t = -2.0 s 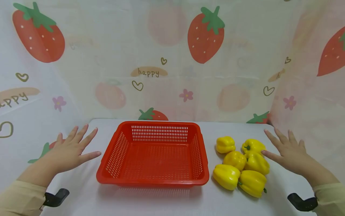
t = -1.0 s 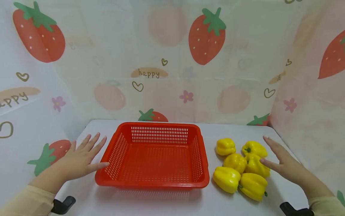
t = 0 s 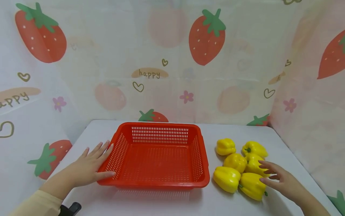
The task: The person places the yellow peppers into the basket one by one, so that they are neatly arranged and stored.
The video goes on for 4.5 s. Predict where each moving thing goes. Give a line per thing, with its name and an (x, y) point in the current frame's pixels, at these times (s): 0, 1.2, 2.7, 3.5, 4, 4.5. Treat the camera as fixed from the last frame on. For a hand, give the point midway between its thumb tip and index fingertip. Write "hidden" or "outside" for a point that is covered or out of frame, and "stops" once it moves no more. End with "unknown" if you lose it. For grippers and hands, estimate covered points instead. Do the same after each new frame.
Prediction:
yellow bell pepper: (253, 186) (253, 186) (253, 186) (256, 183) (258, 175) (256, 167)
right hand: (249, 165) (245, 175) (245, 176) (249, 174) (252, 167) (250, 161)

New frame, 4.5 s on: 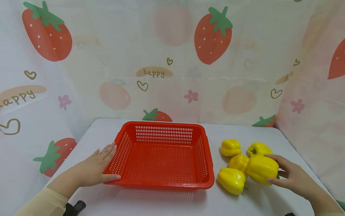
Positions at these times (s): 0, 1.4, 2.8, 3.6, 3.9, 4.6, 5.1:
yellow bell pepper: (263, 169) (235, 142) (192, 131) (171, 137) (167, 140) (165, 142) (164, 148)
right hand: (256, 162) (230, 138) (189, 129) (170, 135) (166, 138) stops

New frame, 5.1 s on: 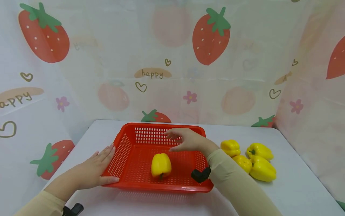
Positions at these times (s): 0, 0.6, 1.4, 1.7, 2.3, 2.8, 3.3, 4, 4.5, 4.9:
right hand: (165, 141) (169, 137) (189, 130) (200, 131) (217, 141) (225, 151) (227, 160) (227, 168) (226, 173) (225, 174)

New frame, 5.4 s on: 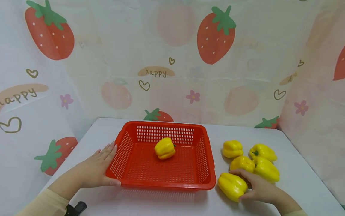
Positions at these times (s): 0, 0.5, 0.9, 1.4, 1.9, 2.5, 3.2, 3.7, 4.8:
yellow bell pepper: (232, 187) (231, 188) (229, 187) (230, 183) (233, 171) (232, 158) (218, 142) (201, 138) (167, 138)
right hand: (227, 178) (228, 180) (227, 178) (228, 175) (232, 166) (232, 154) (219, 139) (202, 135) (170, 136)

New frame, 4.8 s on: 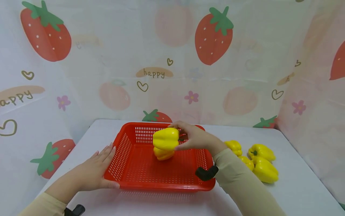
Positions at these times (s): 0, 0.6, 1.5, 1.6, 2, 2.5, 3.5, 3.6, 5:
yellow bell pepper: (166, 139) (160, 143) (171, 165) stops
right hand: (169, 137) (163, 140) (162, 143) (162, 143) (164, 143) (169, 141) (202, 138) (205, 138) (238, 153)

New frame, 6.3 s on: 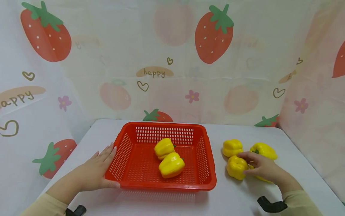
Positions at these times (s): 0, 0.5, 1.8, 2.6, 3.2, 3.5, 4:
yellow bell pepper: (237, 167) (233, 169) (229, 170) (232, 166) (233, 156) (231, 151) (225, 142)
right hand: (232, 159) (227, 160) (224, 163) (227, 159) (228, 150) (227, 145) (222, 138)

